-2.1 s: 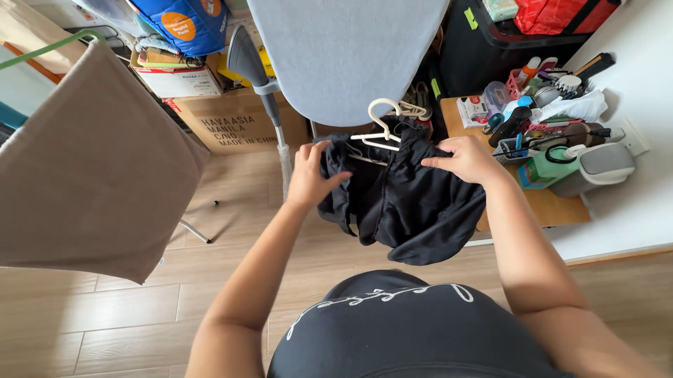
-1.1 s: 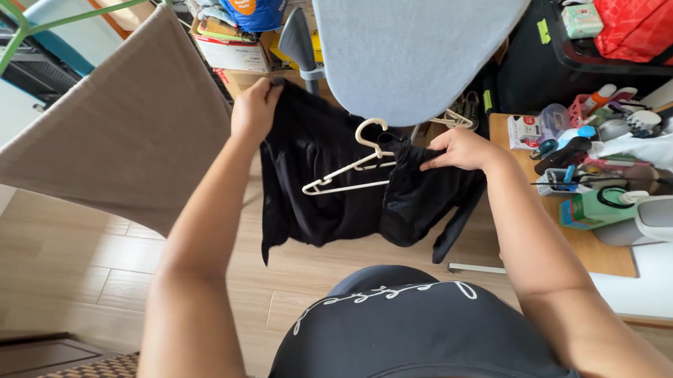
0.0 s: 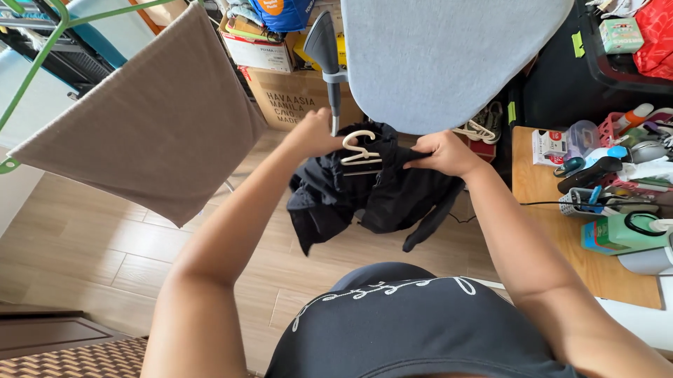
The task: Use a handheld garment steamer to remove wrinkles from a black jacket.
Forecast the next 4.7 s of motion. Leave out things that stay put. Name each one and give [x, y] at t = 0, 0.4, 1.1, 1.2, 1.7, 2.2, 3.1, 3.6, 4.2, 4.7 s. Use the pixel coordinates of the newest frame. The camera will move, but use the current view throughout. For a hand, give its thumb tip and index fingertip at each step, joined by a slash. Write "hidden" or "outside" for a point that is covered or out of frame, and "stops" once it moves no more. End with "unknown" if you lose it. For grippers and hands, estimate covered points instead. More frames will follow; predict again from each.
black jacket: [368, 189] [362, 182] [362, 211] [363, 208] [349, 183] [341, 187] [338, 188] [334, 199] [333, 181] [322, 193]
cream plastic hanger: [365, 159] [353, 176] [365, 169] [366, 172] [345, 185] [349, 184] [342, 202] [296, 162] [284, 164] [298, 158]
left hand: [351, 143]/[326, 114] [370, 52]/[369, 43] [376, 143]/[377, 154] [383, 150]/[375, 163] [350, 177]/[344, 188] [362, 190]/[355, 199] [353, 200]/[351, 197] [290, 137]/[296, 147] [286, 142]/[279, 154] [292, 140]/[279, 159]
right hand: [408, 167]/[408, 158] [401, 186]/[401, 172] [404, 149]/[407, 171] [389, 148]/[397, 169] [400, 100]/[405, 91] [357, 104]/[359, 109] [310, 95]/[300, 86] [384, 157]/[374, 148] [418, 133]/[404, 128] [347, 141]/[356, 154]

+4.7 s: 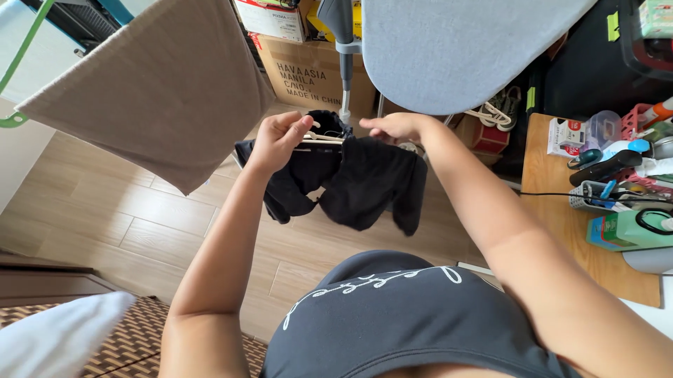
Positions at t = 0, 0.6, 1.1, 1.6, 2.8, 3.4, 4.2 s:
black jacket: [336, 176] [333, 177] [332, 175] [336, 172] [342, 190] [322, 180] [323, 204]
cream plastic hanger: [313, 139] [300, 147] [298, 137] [308, 135] [333, 170] [327, 168] [303, 177]
left hand: [308, 119]/[294, 139] [298, 115]/[296, 130] [290, 105]/[292, 124] [306, 102]/[305, 119] [343, 158]/[330, 170] [333, 181]/[326, 179] [302, 175]/[298, 174]
right hand: [364, 124]/[371, 138] [353, 152]/[354, 143] [382, 142]/[379, 141] [385, 153]/[386, 145] [355, 77]/[358, 61] [325, 52]/[293, 104] [323, 83]/[318, 96]

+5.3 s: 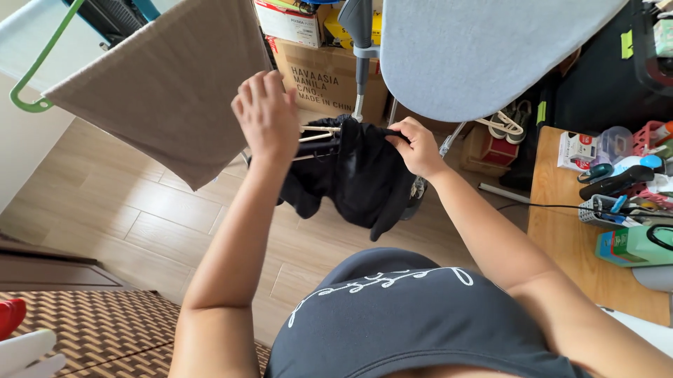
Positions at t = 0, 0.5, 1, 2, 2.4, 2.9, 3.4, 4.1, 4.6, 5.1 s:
black jacket: [352, 173] [375, 186] [366, 194] [371, 175] [363, 184] [383, 184] [393, 176] [394, 173] [390, 189] [399, 190]
cream plastic hanger: [313, 134] [316, 153] [323, 149] [308, 139] [323, 132] [379, 131] [383, 124] [434, 117] [400, 146] [390, 150]
left hand: [298, 86]/[283, 88] [358, 141]/[349, 140] [361, 143]/[356, 142] [351, 129]/[347, 123] [372, 131]/[373, 106] [309, 126]/[314, 116] [346, 120]/[341, 113] [322, 137]/[319, 129] [357, 131]/[345, 150] [360, 127]/[363, 111]
right hand: [387, 138]/[388, 132] [405, 150]/[402, 139] [450, 119]/[445, 118] [440, 144]/[440, 136] [388, 143]/[386, 118] [428, 140]/[430, 131] [424, 143]/[430, 137] [465, 134]/[471, 131] [446, 154]/[449, 147] [439, 157]/[441, 150]

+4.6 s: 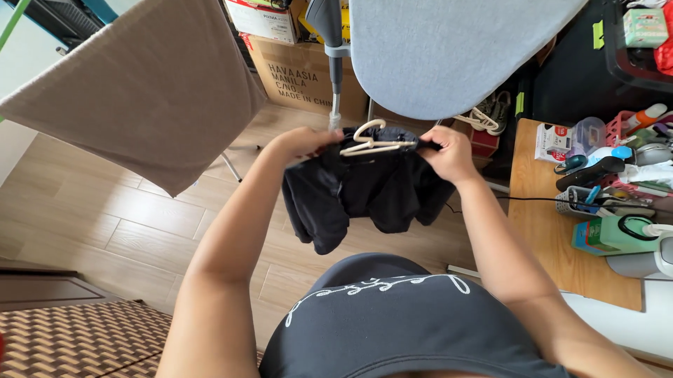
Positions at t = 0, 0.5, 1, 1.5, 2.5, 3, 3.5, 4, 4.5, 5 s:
black jacket: [366, 187] [373, 188] [370, 177] [354, 185] [369, 192] [375, 190] [365, 180] [370, 186] [384, 200] [378, 211]
cream plastic hanger: [372, 145] [363, 148] [387, 136] [390, 151] [397, 153] [394, 150] [420, 128] [434, 132] [435, 164] [430, 174]
left hand: [331, 131]/[322, 151] [332, 128]/[335, 112] [318, 158]/[317, 131] [312, 146]/[312, 139] [339, 162]/[340, 155] [322, 173]/[332, 148] [281, 158]/[285, 155] [290, 165]/[290, 158] [332, 175]/[336, 177] [343, 191]/[343, 187]
right hand: [416, 150]/[419, 143] [410, 154]/[411, 146] [423, 148]/[429, 144] [385, 154]/[373, 131] [399, 158]/[375, 149] [394, 156]/[368, 147] [410, 133]/[401, 128] [419, 133]/[398, 123] [421, 173]/[401, 165] [421, 178]/[391, 158]

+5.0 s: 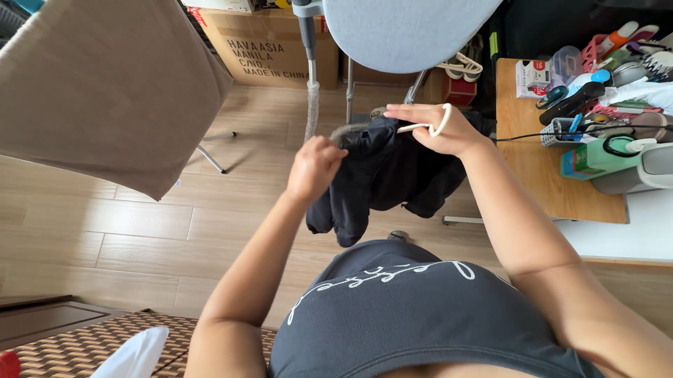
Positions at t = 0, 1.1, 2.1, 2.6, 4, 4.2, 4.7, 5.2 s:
black jacket: [381, 173] [377, 169] [369, 155] [383, 156] [395, 143] [396, 138] [401, 163] [380, 156]
cream plastic hanger: [429, 127] [425, 129] [412, 116] [408, 109] [409, 168] [412, 162] [395, 122] [384, 114]
left hand: [341, 158]/[341, 154] [318, 160]/[320, 160] [291, 156]/[290, 151] [335, 98]/[330, 109] [355, 74]/[372, 69] [354, 66]/[372, 56] [385, 130]/[382, 128] [371, 117]/[366, 118]
right hand: [420, 132]/[388, 116] [417, 140]/[392, 122] [403, 124]/[379, 120] [401, 115]/[381, 105] [399, 180]/[385, 176] [404, 169]/[390, 170] [403, 128]/[397, 112] [415, 120]/[434, 124]

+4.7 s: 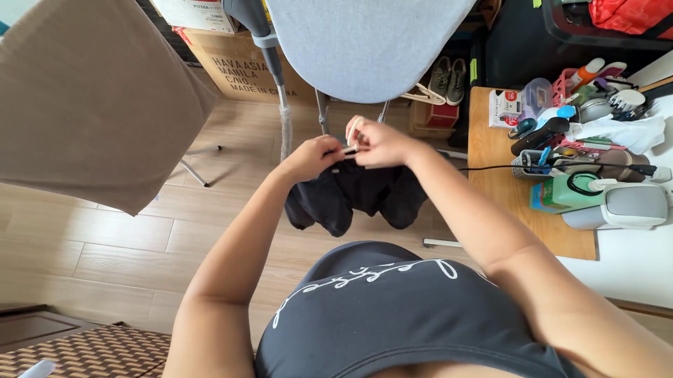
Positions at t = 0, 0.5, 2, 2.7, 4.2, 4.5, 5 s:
black jacket: [357, 191] [336, 183] [341, 175] [343, 171] [341, 185] [347, 189] [339, 182]
cream plastic hanger: [351, 149] [339, 141] [333, 162] [345, 173] [299, 141] [294, 136] [276, 133]
left hand: [341, 157]/[340, 154] [321, 147]/[318, 147] [308, 160]/[318, 153] [320, 169]/[333, 162] [323, 149]/[331, 134] [316, 145]/[331, 114] [293, 144]/[312, 126]
right hand: [358, 157]/[351, 140] [373, 147]/[393, 151] [383, 105]/[371, 107] [378, 49]/[378, 28] [382, 151]/[380, 142] [393, 154]/[392, 133] [412, 136]/[417, 130]

